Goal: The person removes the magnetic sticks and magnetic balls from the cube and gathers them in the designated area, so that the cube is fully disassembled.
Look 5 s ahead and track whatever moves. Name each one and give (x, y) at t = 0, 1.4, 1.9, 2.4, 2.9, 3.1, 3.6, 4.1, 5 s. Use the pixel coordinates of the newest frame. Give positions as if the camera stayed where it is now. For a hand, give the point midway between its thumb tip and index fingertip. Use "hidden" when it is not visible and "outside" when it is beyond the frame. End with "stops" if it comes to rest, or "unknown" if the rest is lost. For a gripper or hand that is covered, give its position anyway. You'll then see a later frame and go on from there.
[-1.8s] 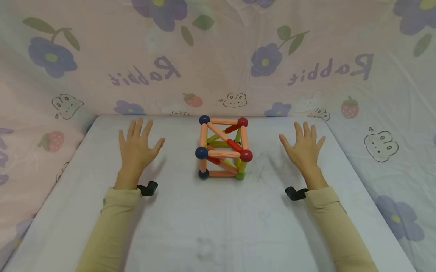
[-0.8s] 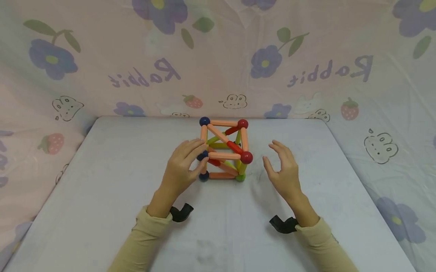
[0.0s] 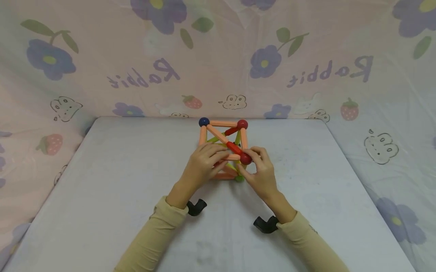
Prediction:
red magnetic ball: (246, 158) (245, 159) (245, 159) (245, 160) (250, 160) (250, 159) (249, 159) (250, 158) (263, 150)
left hand: (231, 158) (223, 159) stops
right hand: (242, 158) (242, 156) (241, 156) (239, 157) (244, 156) (246, 155) (245, 155) (245, 155) (253, 148)

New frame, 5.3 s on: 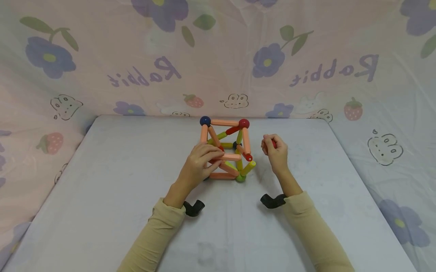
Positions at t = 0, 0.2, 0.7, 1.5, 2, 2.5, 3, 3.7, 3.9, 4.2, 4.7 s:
red magnetic ball: (272, 144) (270, 141) (261, 134) (257, 133) stops
long peach magnetic stick: (228, 157) (228, 157) (225, 157) (225, 157) (225, 157) (225, 157) (225, 157) (220, 157) (219, 157) (220, 158) (227, 156)
left hand: (224, 158) (224, 158) (216, 157) (205, 157) stops
right hand: (266, 139) (267, 138) (262, 133) (259, 132) (259, 132) (264, 132) (243, 148) (211, 158) (210, 158) (210, 157) (218, 153)

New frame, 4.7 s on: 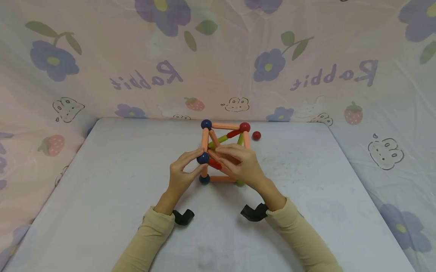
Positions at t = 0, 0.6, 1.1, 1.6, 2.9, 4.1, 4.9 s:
long peach magnetic stick: (228, 159) (259, 153) (263, 154) (260, 159) (256, 158) stops
long peach magnetic stick: (247, 141) (247, 141) (247, 141) (247, 141) (247, 141) (247, 145) (257, 149)
right hand: (219, 156) (255, 140) (262, 141) (260, 144) (259, 145) (248, 135) (257, 138)

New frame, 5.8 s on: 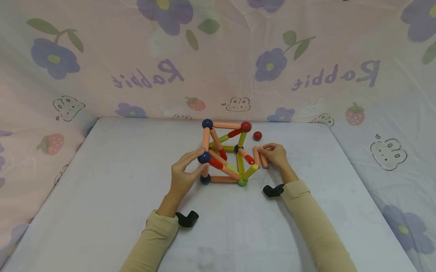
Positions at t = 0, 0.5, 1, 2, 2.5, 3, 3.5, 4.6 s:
long yellow magnetic stick: (251, 172) (251, 172) (250, 171) (252, 170) (253, 168) (268, 155) (269, 156) (266, 157)
right hand: (263, 149) (265, 150) (260, 165) (248, 176) (250, 173) (266, 164) (271, 159) (270, 160)

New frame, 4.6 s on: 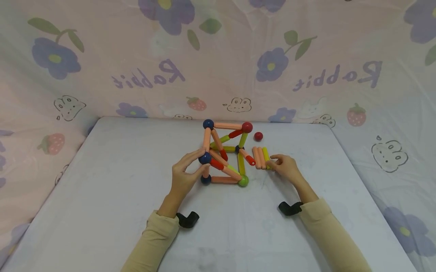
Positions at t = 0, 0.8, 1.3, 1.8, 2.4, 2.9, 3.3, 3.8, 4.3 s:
short red magnetic stick: (250, 160) (251, 160) (255, 153) (260, 171) (261, 191) stops
right hand: (271, 161) (252, 161) (255, 157) (261, 174) (263, 195) (262, 195) (261, 177) (246, 153) (246, 151)

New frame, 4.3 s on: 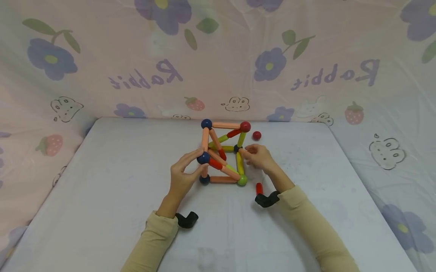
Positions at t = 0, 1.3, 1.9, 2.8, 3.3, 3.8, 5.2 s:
long peach magnetic stick: (245, 153) (256, 147) (274, 155) stops
short red magnetic stick: (222, 154) (222, 154) (222, 154) (222, 154) (222, 154) (222, 154) (232, 152)
right hand: (245, 150) (254, 144) (272, 147) (271, 149) (273, 148) (240, 154) (227, 150)

